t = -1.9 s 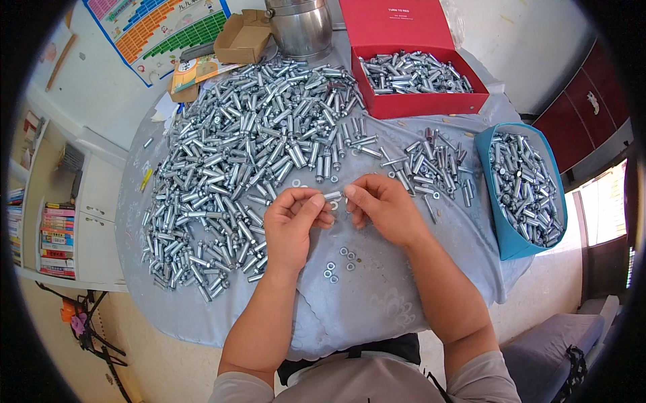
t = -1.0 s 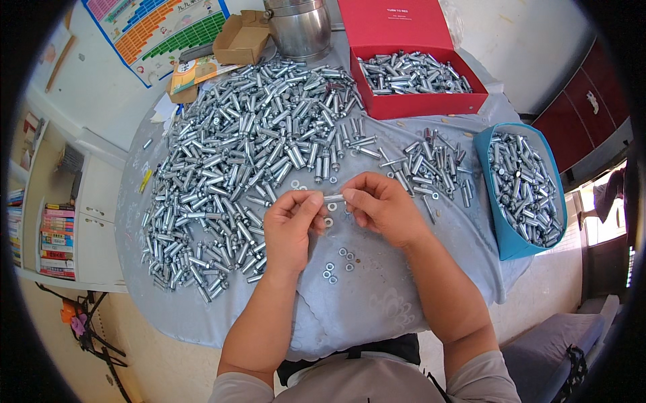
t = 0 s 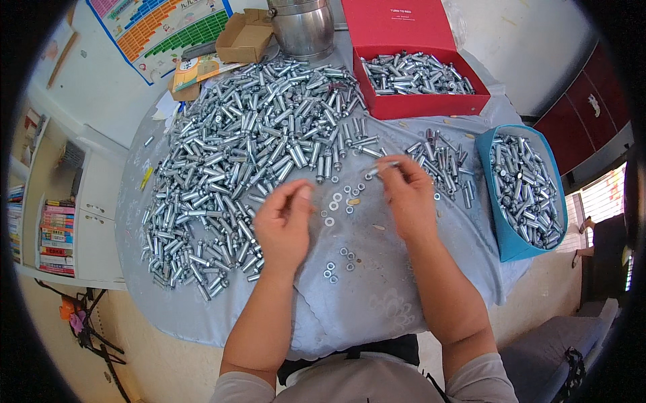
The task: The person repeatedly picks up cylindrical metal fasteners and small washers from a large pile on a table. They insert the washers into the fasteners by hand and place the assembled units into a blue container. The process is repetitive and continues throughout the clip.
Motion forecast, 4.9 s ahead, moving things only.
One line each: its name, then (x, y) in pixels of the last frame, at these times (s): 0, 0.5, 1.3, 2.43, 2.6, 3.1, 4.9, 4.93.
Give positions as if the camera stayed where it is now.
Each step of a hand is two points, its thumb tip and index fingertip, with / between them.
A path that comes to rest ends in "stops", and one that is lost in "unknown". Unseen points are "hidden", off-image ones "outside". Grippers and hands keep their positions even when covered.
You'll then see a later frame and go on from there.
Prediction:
left hand: (304, 193)/(306, 184) (274, 205)/(261, 194) (313, 204)/(314, 192) (313, 197)/(321, 193) (314, 197)/(323, 193) (313, 194)/(321, 192) stops
right hand: (381, 167)/(377, 165) (425, 155)/(431, 141) (348, 188)/(346, 202) (348, 195)/(343, 195) (348, 191)/(345, 188) (347, 197)/(344, 186) (345, 203)/(344, 190) (345, 203)/(344, 191)

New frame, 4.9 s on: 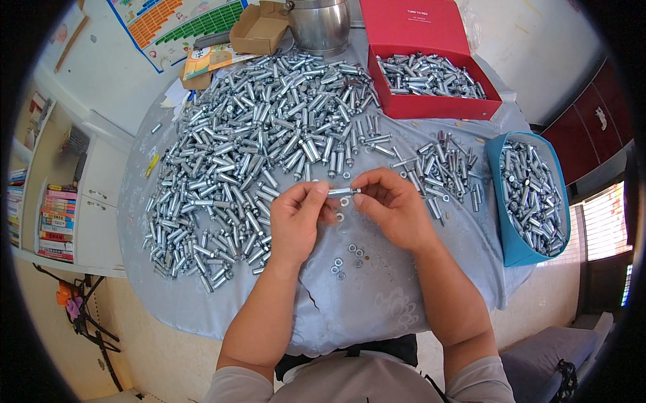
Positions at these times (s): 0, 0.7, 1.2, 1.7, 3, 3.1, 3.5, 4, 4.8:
silver expansion bolt: (341, 191) (344, 189) (339, 187) (343, 194) (350, 195) (385, 176) hidden hidden hidden
silver expansion bolt: hidden hidden hidden hidden hidden hidden hidden (291, 192) (319, 187)
left hand: (322, 187)/(331, 187) (326, 191)/(332, 184) (320, 190)/(329, 186) (336, 200)/(338, 187) (340, 201)/(339, 192) (327, 195)/(326, 186) (284, 191)/(280, 174) (298, 195)/(291, 187) (326, 193)/(323, 180)
right hand: (358, 199)/(357, 187) (360, 195)/(357, 182) (368, 186)/(365, 180) (359, 190)/(355, 192) (365, 182)/(364, 192) (385, 170)/(384, 180) (447, 149)/(452, 142) (415, 159)/(420, 149) (353, 203)/(354, 193)

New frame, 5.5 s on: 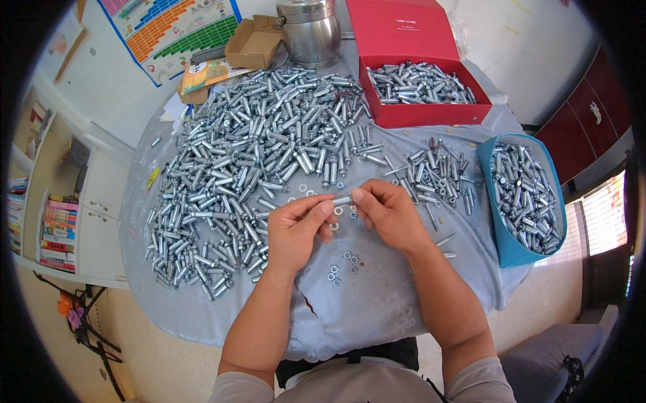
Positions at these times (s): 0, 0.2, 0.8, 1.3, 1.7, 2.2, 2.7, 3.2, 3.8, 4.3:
silver expansion bolt: (341, 200) (336, 197) (337, 198) (336, 198) (337, 196) (332, 196) (338, 196) (333, 192) (335, 190) (414, 163)
silver metal sleeve: hidden hidden hidden hidden hidden hidden hidden hidden (362, 197) (323, 228)
left hand: (326, 204)/(332, 198) (318, 199)/(325, 196) (319, 199)/(326, 195) (320, 200)/(326, 194) (320, 199)/(326, 195) (313, 197)/(320, 192) (318, 198)/(325, 196) (313, 196)/(321, 201) (318, 201)/(320, 191) (274, 191)/(273, 182)
right hand: (354, 196)/(354, 206) (350, 200)/(349, 194) (351, 200)/(349, 189) (352, 196)/(350, 190) (353, 204)/(349, 195) (351, 203)/(349, 192) (353, 200)/(351, 190) (364, 190)/(359, 187) (371, 182)/(363, 191) (414, 165)/(412, 160)

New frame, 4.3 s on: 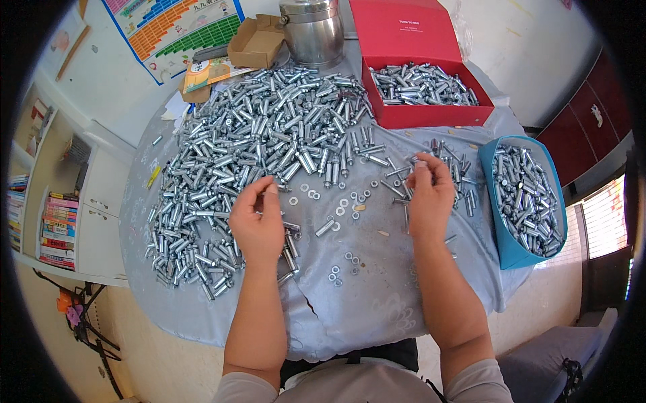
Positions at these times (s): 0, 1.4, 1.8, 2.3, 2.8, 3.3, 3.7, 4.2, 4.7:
silver metal sleeve: hidden hidden hidden hidden hidden hidden hidden (351, 194) (340, 211)
left hand: (276, 191)/(275, 182) (330, 217)/(330, 206) (322, 204)/(325, 199) (321, 204)/(324, 199) (320, 203)/(323, 197) (320, 203)/(325, 199) (316, 199)/(321, 199) (316, 203)/(318, 195) (326, 209)/(325, 197)
right hand: (416, 166)/(413, 161) (355, 195)/(355, 211) (356, 192)/(351, 195) (356, 194)/(351, 194) (355, 196)/(349, 192) (356, 196)/(350, 193) (359, 194)/(354, 191) (363, 189)/(360, 194) (362, 190)/(360, 193)

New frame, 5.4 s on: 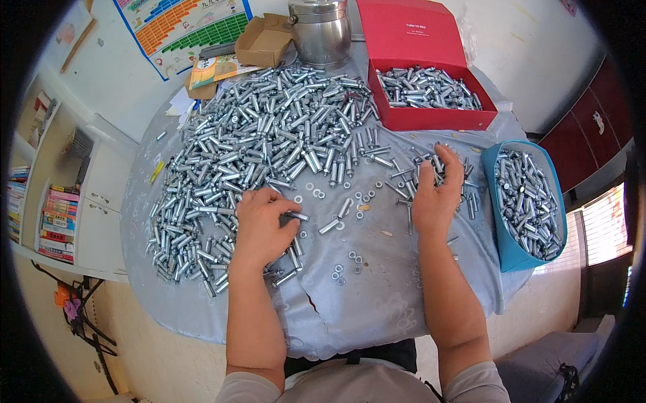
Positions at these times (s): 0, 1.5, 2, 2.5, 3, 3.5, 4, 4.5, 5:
silver expansion bolt: (297, 216) (338, 200) (338, 201) (339, 201) (334, 202) (333, 200) (341, 202) (339, 205) (337, 193)
right hand: (429, 166)/(440, 151) (352, 205)/(351, 192) (353, 202)/(349, 193) (355, 202)/(352, 200) (352, 209)/(351, 195) (360, 198)/(358, 191) (360, 193)/(358, 202) (353, 201)/(351, 205) (368, 185)/(355, 189)

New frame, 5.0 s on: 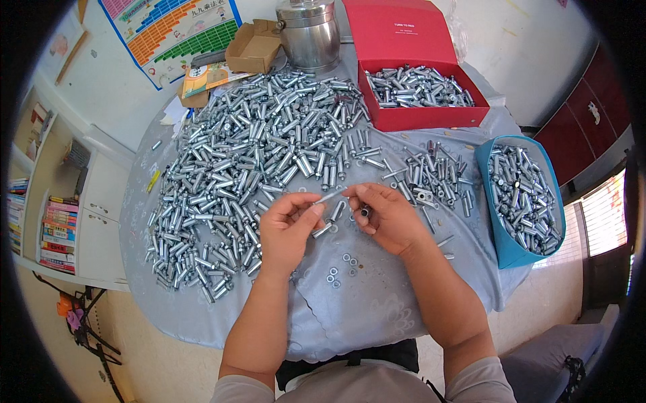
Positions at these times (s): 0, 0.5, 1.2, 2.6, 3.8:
silver expansion bolt: (329, 196) (436, 155) hidden hidden hidden
silver expansion bolt: hidden hidden (303, 196) (337, 201) (336, 201)
left hand: (318, 208)/(318, 199) (255, 195)/(251, 185) (297, 205)/(298, 195) (318, 205)/(324, 202) (320, 206)/(324, 202)
right hand: (360, 187)/(347, 192) (440, 158)/(437, 155) (382, 174)/(378, 174) (347, 203)/(344, 199) (350, 200)/(347, 190)

